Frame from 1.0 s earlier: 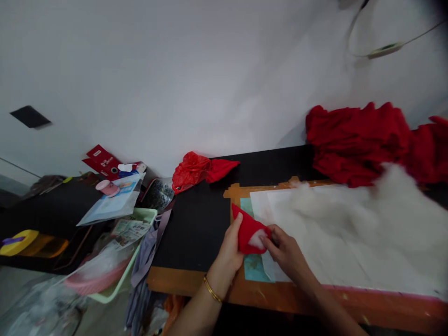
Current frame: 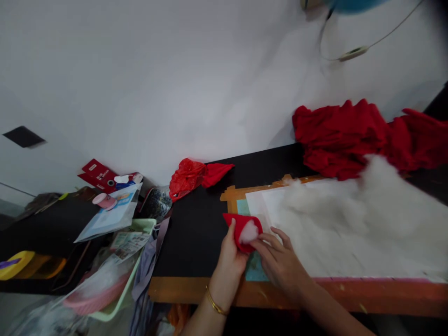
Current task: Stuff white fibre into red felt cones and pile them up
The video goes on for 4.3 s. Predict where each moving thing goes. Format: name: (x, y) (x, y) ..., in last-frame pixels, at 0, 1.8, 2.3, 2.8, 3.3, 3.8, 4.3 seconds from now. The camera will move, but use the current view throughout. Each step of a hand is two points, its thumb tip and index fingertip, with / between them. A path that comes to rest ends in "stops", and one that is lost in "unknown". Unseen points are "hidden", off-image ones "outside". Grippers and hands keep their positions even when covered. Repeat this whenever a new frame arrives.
red felt cone: (244, 230) (319, 236) outside outside hidden hidden hidden
bunch of flat red felt cones: (215, 175) (215, 175) (215, 175) (215, 175) (215, 175) (221, 175) (239, 190)
right hand: (266, 252)/(249, 245) (304, 235)/(300, 236) unknown

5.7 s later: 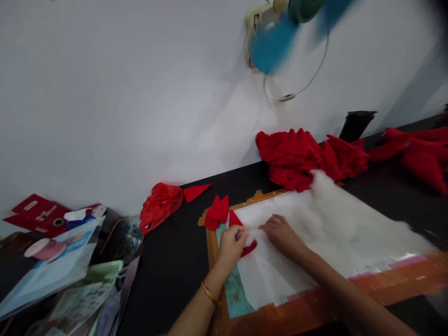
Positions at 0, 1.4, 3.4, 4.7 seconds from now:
red felt cone: (238, 229) (240, 235) (253, 252) (250, 259)
left hand: (247, 233)/(247, 234) (241, 258)/(243, 243) (242, 231)/(237, 227) (234, 229)/(232, 225)
right hand: (273, 232)/(261, 230) (274, 258)/(273, 260) unknown

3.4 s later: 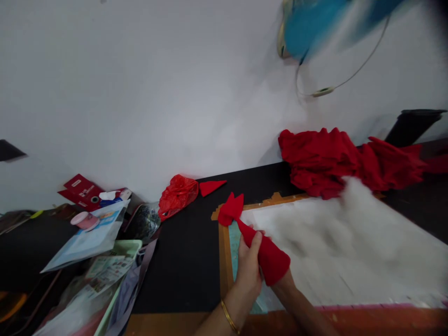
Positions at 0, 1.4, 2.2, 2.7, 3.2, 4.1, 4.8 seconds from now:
red felt cone: (267, 254) (262, 258) (269, 267) (251, 250) (241, 236) stops
left hand: (257, 231)/(251, 226) (248, 227)/(246, 224) (265, 244)/(260, 236) (234, 225)/(236, 226) (262, 241)/(255, 221) (264, 245)/(276, 234) (278, 248)/(281, 231)

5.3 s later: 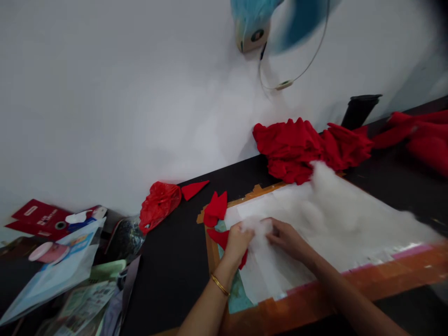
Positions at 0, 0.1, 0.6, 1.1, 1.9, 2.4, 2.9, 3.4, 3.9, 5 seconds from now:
wad of white fibre: (257, 229) (258, 230) (257, 228) (254, 231) (257, 228) (260, 228) (267, 232) (267, 236) (268, 234) (263, 237)
left hand: (255, 229)/(256, 226) (255, 229)/(254, 227) (259, 231)/(257, 228) (258, 224)/(256, 222) (243, 230)/(241, 219) (251, 230)/(251, 219) (251, 230)/(253, 228) (258, 239)/(259, 230) (261, 239)/(264, 236) (253, 247)/(261, 241)
right hand: (269, 232)/(265, 228) (271, 230)/(269, 231) (270, 235)/(264, 225) (266, 240)/(259, 218) (279, 225)/(275, 211) (276, 230)/(264, 226) (274, 230)/(273, 235) (271, 231)/(271, 235) unknown

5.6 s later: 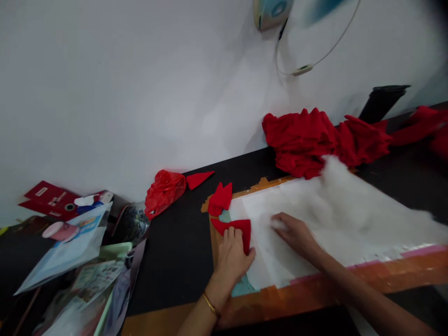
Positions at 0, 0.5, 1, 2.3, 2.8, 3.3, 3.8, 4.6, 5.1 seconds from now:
red felt cone: (237, 231) (238, 233) (245, 231) (239, 232) (250, 234) (248, 239) (220, 223) (240, 236) (253, 248)
wad of white fibre: (277, 229) (270, 229) (257, 239) hidden hidden hidden (243, 230) hidden hidden
left hand: (250, 248)/(244, 238) (251, 244)/(244, 238) (238, 236)/(242, 234) (250, 225)/(235, 216) (259, 236)/(243, 220) (244, 216)/(231, 210) (216, 207)/(220, 205) (240, 214)/(233, 208) (242, 224)/(239, 216)
right hand: (277, 229)/(271, 225) (271, 228)/(269, 224) (261, 240)/(256, 236) (243, 232)/(239, 231) (249, 235)/(244, 231) (249, 223)/(234, 222) (248, 239)/(240, 218) (243, 250)/(235, 236) unknown

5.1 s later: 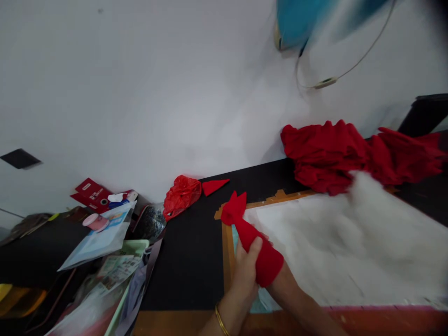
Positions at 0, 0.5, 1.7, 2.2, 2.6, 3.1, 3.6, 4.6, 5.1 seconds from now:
red felt cone: (262, 252) (253, 249) (243, 236) (244, 237) (248, 237) (251, 242) (253, 248) (250, 242) (256, 246)
left hand: (255, 234)/(252, 227) (237, 223)/(243, 226) (233, 222)/(244, 218) (238, 227)/(248, 222) (241, 230)/(251, 226) (245, 232)/(255, 231) (244, 235)/(252, 230) (253, 235)/(249, 227) (265, 246)/(256, 236)

